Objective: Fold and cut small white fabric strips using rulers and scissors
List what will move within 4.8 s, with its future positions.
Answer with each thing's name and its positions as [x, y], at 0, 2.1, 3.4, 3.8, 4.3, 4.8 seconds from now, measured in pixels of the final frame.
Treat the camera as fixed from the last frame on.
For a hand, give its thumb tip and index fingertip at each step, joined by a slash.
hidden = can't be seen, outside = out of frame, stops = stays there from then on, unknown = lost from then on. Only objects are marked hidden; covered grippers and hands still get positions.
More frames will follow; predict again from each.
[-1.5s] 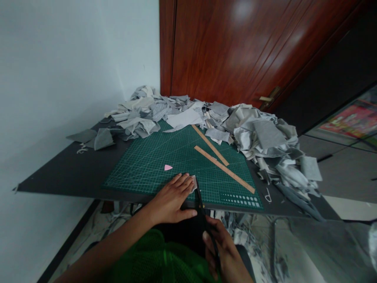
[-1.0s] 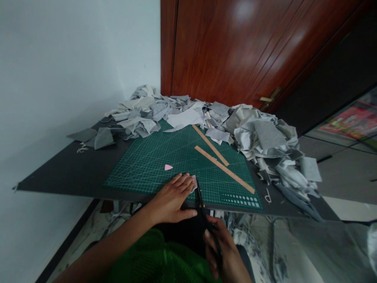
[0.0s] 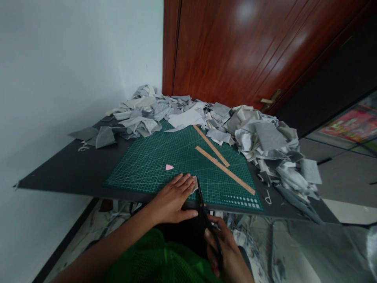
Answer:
black tailor scissors: [206, 218] [244, 224] [220, 167] stops
small white fabric rectangle: [193, 184] [191, 183] [191, 174] [191, 175] [189, 176] [188, 181]
left hand: [197, 215]/[197, 184] [194, 217]/[198, 191] [200, 212]/[198, 178] [199, 210]/[194, 187] [202, 217]/[196, 185] [196, 204]/[200, 185]
right hand: [207, 227]/[205, 219] [236, 238]/[239, 225] [228, 182]/[221, 173] [236, 174]/[232, 172] [237, 179]/[235, 178] [243, 185]/[239, 182]

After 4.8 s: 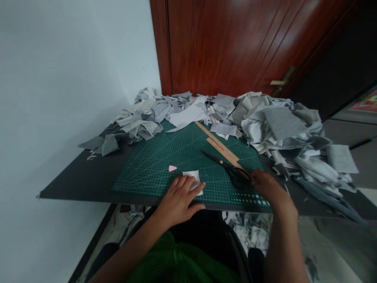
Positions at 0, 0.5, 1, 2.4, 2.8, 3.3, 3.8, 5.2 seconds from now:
wooden ruler: [231, 160] [246, 145] [189, 170] [187, 183] stops
left hand: [203, 204]/[205, 184] [197, 198]/[202, 190] [183, 186]/[194, 185] [185, 183]/[193, 182] [186, 185]/[191, 182] [182, 178]/[191, 176] [182, 179]/[189, 179] [182, 180]/[188, 182]
right hand: [255, 180]/[251, 177] [262, 168]/[257, 168] [220, 174]/[214, 178] [212, 185]/[202, 183] [212, 185]/[197, 180] [208, 186]/[198, 181] [204, 184]/[197, 181] [205, 186]/[197, 183]

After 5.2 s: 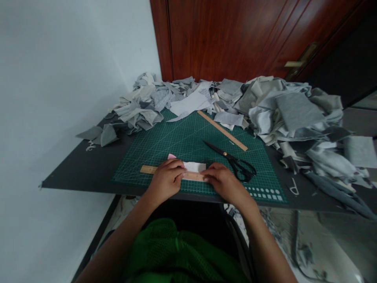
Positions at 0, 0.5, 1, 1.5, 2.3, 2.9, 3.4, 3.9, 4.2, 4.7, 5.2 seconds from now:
wooden ruler: [222, 130] [222, 130] [222, 130] [222, 130] [222, 130] [222, 130] [222, 130] [221, 130] [216, 129] [177, 169] [181, 165]
left hand: [183, 172]/[189, 174] [182, 172]/[188, 174] [183, 172]/[188, 174] [182, 171]/[187, 174] [182, 172]/[186, 174] [213, 210]/[202, 178] [206, 199]/[202, 177] [209, 202]/[204, 180] stops
right hand: [206, 178]/[198, 176] [206, 178]/[198, 176] [206, 179]/[198, 176] [206, 178]/[198, 175] [206, 178]/[199, 176] [203, 177]/[196, 176] [239, 153]/[237, 146] [235, 146]/[235, 146] [236, 147]/[235, 148] [213, 167]/[210, 171] [207, 171]/[202, 173]

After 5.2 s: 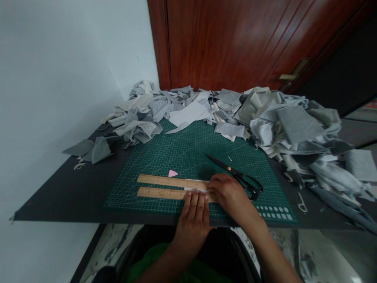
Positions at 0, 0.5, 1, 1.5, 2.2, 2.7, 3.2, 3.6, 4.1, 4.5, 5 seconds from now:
left hand: [215, 225]/[206, 198] [232, 237]/[207, 198] [231, 237]/[210, 195] [230, 238]/[208, 197] [228, 239]/[208, 197] [229, 242]/[210, 198] [230, 241]/[210, 198] [230, 241]/[210, 196] [228, 239]/[210, 197] [227, 234]/[210, 196] [227, 236]/[211, 196]
right hand: [213, 189]/[207, 190] [209, 189]/[207, 190] [206, 191]/[207, 191] [224, 186]/[220, 188] [223, 186]/[218, 187] [223, 186]/[219, 188] [231, 177]/[224, 178] [220, 183]/[214, 184] [219, 184]/[214, 186] [219, 184]/[214, 187] [210, 194]/[205, 189]

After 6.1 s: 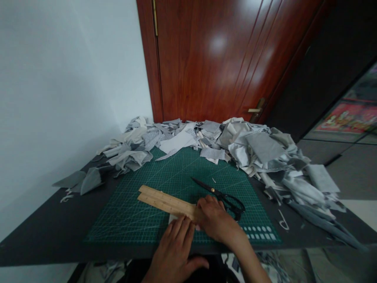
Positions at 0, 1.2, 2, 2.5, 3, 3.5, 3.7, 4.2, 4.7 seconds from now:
wooden ruler: [177, 211] [197, 182] stops
wooden ruler: [177, 204] [199, 178] stops
small white fabric rectangle: [178, 219] [186, 198] [280, 151] hidden hidden hidden hidden hidden hidden
light grey fabric piece: [213, 154] [213, 154] [213, 154] [209, 154] [201, 163] [189, 175] [187, 183] [218, 139] [242, 139]
left hand: [207, 267]/[194, 225] [197, 192]/[193, 194] [176, 161]/[177, 167] [176, 161]/[178, 166] [177, 165]/[180, 160] [182, 171]/[186, 169] [182, 170]/[185, 173] [186, 174]/[186, 173] [184, 168]/[183, 171]
right hand: [200, 224]/[198, 211] [195, 196]/[194, 183] [276, 156]/[287, 153] [217, 155]/[216, 151] unknown

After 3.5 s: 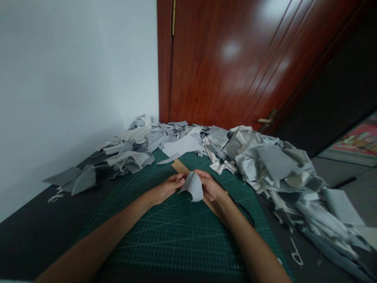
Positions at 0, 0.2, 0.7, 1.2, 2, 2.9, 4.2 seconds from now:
wooden ruler: [204, 199] [204, 199] [204, 199] [204, 199] [204, 199] [204, 199] [181, 181]
light grey fabric piece: [193, 186] [190, 195] [227, 149] [253, 151] hidden hidden hidden
small white fabric scrap: hidden hidden hidden hidden [194, 180] [187, 191] [183, 199]
left hand: [186, 181]/[190, 178] [187, 180]/[188, 182] [190, 184]/[189, 183] [188, 177]/[186, 179] [187, 181]/[191, 178] [182, 186]/[178, 185] [171, 170]/[167, 175]
right hand: [192, 176]/[193, 179] [185, 183]/[189, 184] [243, 155]/[242, 152] [245, 159]/[243, 157] [196, 176]/[197, 167] [190, 181]/[191, 186] [192, 184]/[193, 191]

